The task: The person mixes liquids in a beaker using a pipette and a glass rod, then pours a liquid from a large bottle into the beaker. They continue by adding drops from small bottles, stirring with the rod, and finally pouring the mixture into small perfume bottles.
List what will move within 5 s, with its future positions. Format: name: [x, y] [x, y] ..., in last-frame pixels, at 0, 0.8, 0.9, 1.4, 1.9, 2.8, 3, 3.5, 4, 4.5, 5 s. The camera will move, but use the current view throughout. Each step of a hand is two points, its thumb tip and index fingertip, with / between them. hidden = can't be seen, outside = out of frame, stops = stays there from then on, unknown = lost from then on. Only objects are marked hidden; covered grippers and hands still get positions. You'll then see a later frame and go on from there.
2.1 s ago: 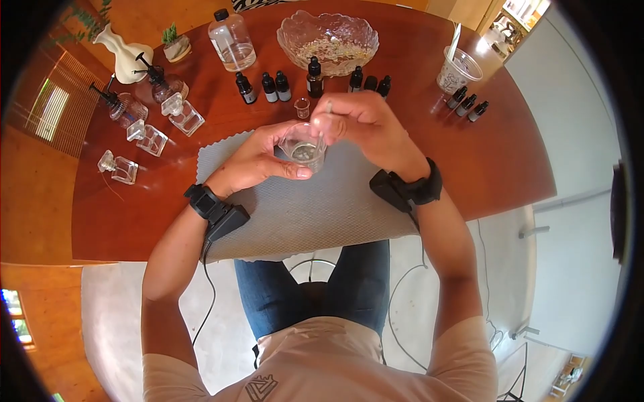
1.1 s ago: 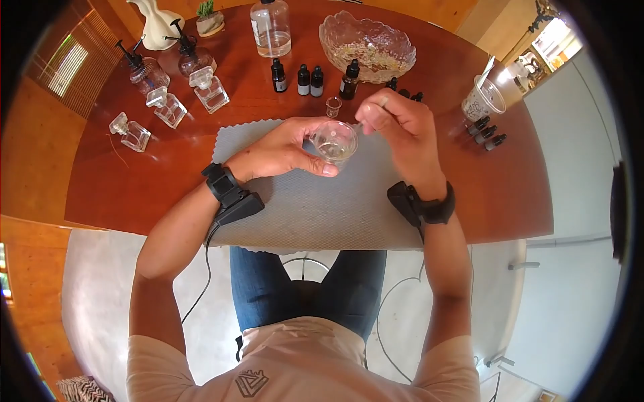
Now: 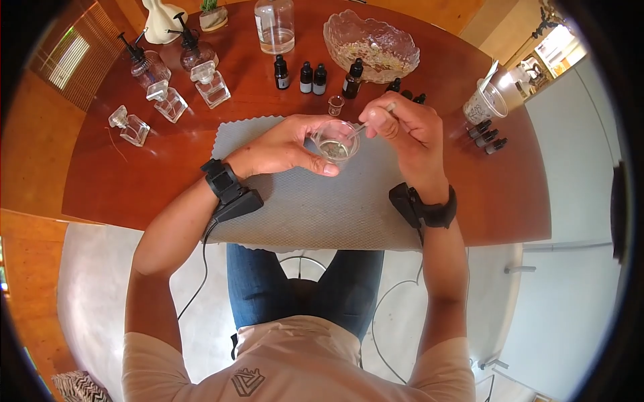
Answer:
right hand: [370, 113]/[366, 118] [364, 110]/[361, 117] [362, 124]/[360, 132] [365, 124]/[361, 132] [369, 126]/[372, 138] [370, 113]/[366, 123] [369, 113]/[367, 123] [367, 115]/[366, 126] [365, 124]/[364, 135] [364, 121]/[361, 131] [363, 130]/[356, 142]

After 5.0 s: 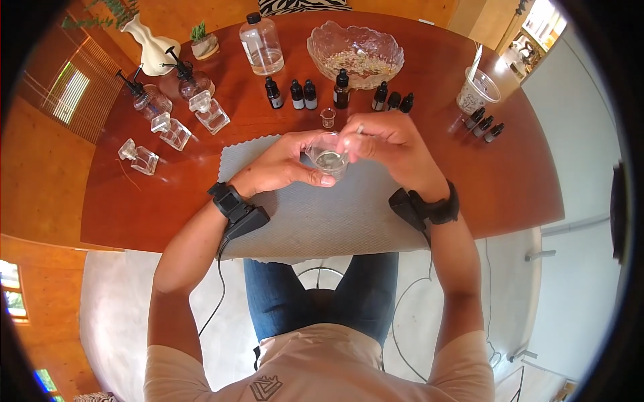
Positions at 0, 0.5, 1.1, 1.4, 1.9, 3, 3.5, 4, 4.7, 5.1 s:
thin glass stirring rod: [346, 150] [341, 143] [341, 139] [341, 138] [339, 145] [344, 147] [345, 145] [343, 145] [342, 145] [344, 139]
right hand: [346, 140]/[344, 151] [343, 131]/[344, 136] [347, 128]/[347, 132] [347, 126]/[346, 133] [341, 137]/[338, 141] [345, 138]/[347, 145] [348, 135]/[349, 142] [345, 135]/[348, 141] [345, 138]/[347, 143] [347, 126]/[348, 131]

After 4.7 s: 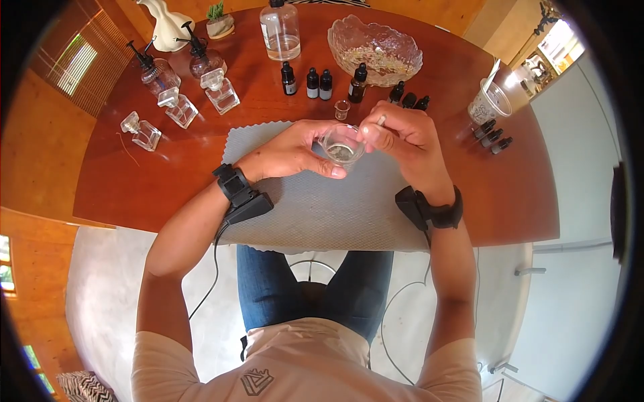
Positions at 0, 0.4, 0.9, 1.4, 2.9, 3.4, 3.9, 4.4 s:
right hand: [365, 130]/[364, 136] [367, 119]/[366, 125] [366, 120]/[367, 123] [369, 118]/[369, 123] [365, 132]/[365, 138] [360, 124]/[357, 128] [361, 131]/[358, 138] [363, 120]/[360, 124]

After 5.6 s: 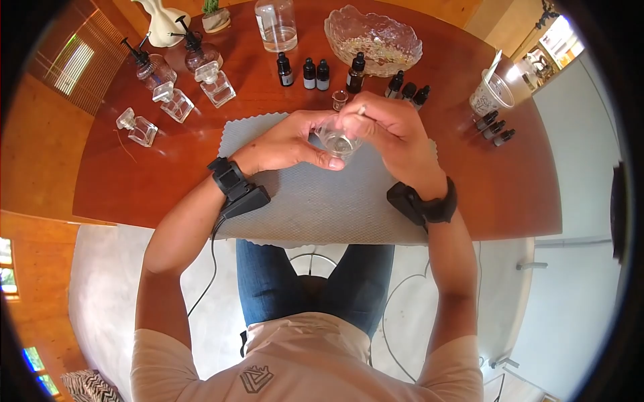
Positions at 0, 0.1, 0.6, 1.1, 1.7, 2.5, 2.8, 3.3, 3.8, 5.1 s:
thin glass stirring rod: [347, 131] [358, 123] [346, 133] [362, 125] [354, 123] [353, 133] [356, 133] [350, 125] [350, 133] [350, 132]
right hand: [349, 121]/[347, 126] [364, 111]/[363, 116] [345, 128]/[344, 129] [368, 114]/[365, 119] [361, 110]/[360, 114] [355, 127]/[352, 131] [360, 125]/[361, 129] [352, 115]/[354, 117] [351, 127]/[351, 131] [352, 126]/[354, 131]

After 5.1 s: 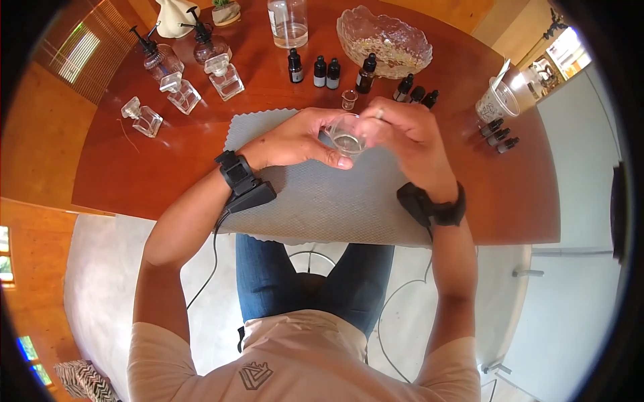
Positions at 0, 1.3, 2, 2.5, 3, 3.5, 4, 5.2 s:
thin glass stirring rod: [361, 132] [365, 131] [356, 129] [370, 124] [359, 127] [360, 131] [370, 121] [365, 123]
right hand: [364, 126]/[365, 131] [369, 124]/[367, 129] [357, 124]/[355, 126] [379, 113]/[373, 120] [363, 115]/[360, 118] [361, 125]/[358, 131] [375, 113]/[372, 117] [367, 114]/[365, 118]

